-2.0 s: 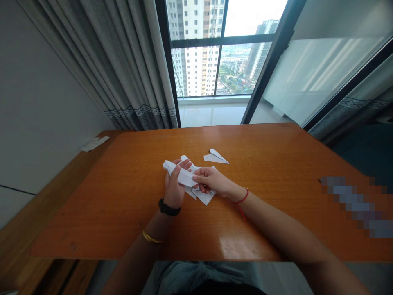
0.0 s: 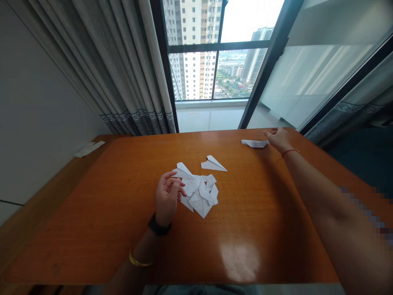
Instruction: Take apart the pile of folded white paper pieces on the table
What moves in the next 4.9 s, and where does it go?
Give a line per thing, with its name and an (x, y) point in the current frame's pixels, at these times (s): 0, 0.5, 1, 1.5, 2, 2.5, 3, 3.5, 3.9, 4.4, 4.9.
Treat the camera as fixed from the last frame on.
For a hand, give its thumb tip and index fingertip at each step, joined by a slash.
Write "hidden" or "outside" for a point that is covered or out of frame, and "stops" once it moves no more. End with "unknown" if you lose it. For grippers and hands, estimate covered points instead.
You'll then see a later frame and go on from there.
white paper airplane: (212, 164) (209, 167) (172, 182) (160, 177) (179, 197) (177, 199) (180, 185) hidden hidden hidden hidden
white paper airplane: (183, 170) (183, 170) (186, 165) (188, 161) (208, 189) (197, 188) (201, 161) (170, 177) (158, 176) (163, 176) hidden
white paper airplane: (187, 203) (187, 203) (187, 203) (187, 203) (187, 203) (187, 203) (187, 203) (187, 203) (181, 193) (195, 172) (178, 184)
left hand: (180, 179)/(176, 175) (183, 180)/(182, 178) (181, 177)/(182, 174) (172, 178)/(169, 171) (194, 192)/(202, 196) (195, 188)/(196, 191) (180, 177)/(193, 182) (176, 176)/(179, 178) (163, 175)/(167, 174) (163, 173)/(172, 176) (186, 179)/(190, 175)
right hand: (264, 133)/(270, 130) (214, 170)/(218, 168) (188, 176)/(192, 184) (189, 167)/(195, 169) (205, 186)/(204, 187) (196, 180)/(192, 173) (207, 165)/(210, 165) (201, 173)/(192, 170) (185, 200)/(187, 200) (202, 171)/(203, 171) (188, 183)/(192, 182)

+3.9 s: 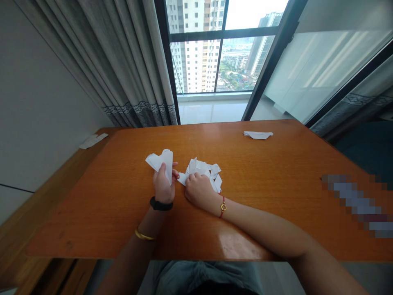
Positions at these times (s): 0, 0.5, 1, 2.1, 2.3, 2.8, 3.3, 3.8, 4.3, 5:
white paper airplane: (184, 179) (198, 155) (182, 167) (204, 172) (207, 166) (207, 165) (226, 149) (266, 148) (270, 147) (270, 147)
left hand: (166, 162)/(170, 162) (166, 160)/(174, 163) (189, 166)/(192, 163) (202, 178)/(205, 182) (198, 175)/(199, 177) (199, 175)/(201, 174) (197, 173)/(195, 167) (199, 175)/(197, 172) (194, 172)/(193, 170) (195, 170)/(206, 171)
right hand: (187, 187)/(189, 187) (204, 159)/(205, 159) (190, 171)/(194, 170) (202, 169)/(210, 172) (205, 162)/(212, 168) (207, 159)/(215, 165) (227, 146)/(233, 154) (272, 150)/(275, 151) (257, 146)/(257, 148) (211, 179)/(212, 185)

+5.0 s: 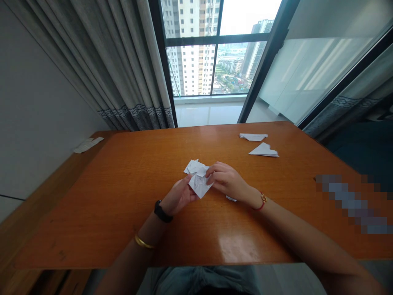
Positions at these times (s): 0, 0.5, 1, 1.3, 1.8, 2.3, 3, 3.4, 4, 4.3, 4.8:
folded white paper square: (200, 184) (182, 174) (177, 173) (175, 173) (182, 175) hidden hidden hidden hidden hidden hidden
folded white paper square: (202, 182) (202, 182) (199, 181) (201, 187) (206, 192) (198, 183) (178, 173) (184, 181) hidden hidden hidden
folded white paper square: (196, 168) (196, 168) (196, 168) (196, 168) (196, 168) (196, 168) (199, 163) (196, 180) (188, 178) (190, 178) (199, 185)
left hand: (192, 173)/(203, 175) (184, 172)/(185, 169) (174, 171)/(176, 168) (173, 172)/(174, 169) (178, 173)/(181, 168) (193, 175)/(198, 172) (175, 172)/(175, 167) (188, 176)/(191, 171) (182, 171)/(190, 169) (189, 174)/(191, 168) (200, 189)/(196, 172)
right hand: (208, 182)/(209, 189) (203, 178)/(206, 175) (203, 189)/(204, 182) (203, 197)/(205, 178) (209, 199)/(207, 186) (200, 173)/(203, 169) (203, 162)/(203, 159) (202, 170)/(201, 165) (200, 192)/(191, 188) (200, 181)/(198, 173) (201, 190)/(200, 181)

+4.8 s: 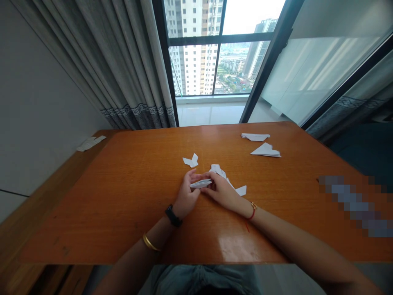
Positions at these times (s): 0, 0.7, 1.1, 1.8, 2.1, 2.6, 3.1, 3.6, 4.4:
folded white paper square: (201, 184) (201, 184) (202, 180) (273, 168) (270, 167) (275, 168) stops
white paper butterfly: (240, 191) (240, 191) (240, 191) (240, 191) (240, 191) (213, 190) (194, 177) (188, 171) (173, 173)
white paper butterfly: (217, 170) (217, 170) (217, 170) (217, 170) (217, 170) (217, 170) (215, 174) (197, 164) (182, 166)
left hand: (202, 189)/(197, 172) (205, 188)/(199, 176) (201, 185)/(201, 189) (208, 193)/(209, 183) (204, 186)/(207, 183) (207, 186)/(209, 187) (195, 176)/(194, 175) (193, 175)/(191, 175) (187, 171)/(184, 168)
right hand: (203, 189)/(201, 180) (207, 184)/(208, 187) (205, 187)/(207, 181) (274, 167)/(279, 167) (262, 164)/(266, 162) (215, 195)/(219, 193) (214, 173)/(216, 168) (203, 172)/(207, 165) (194, 167)/(192, 159)

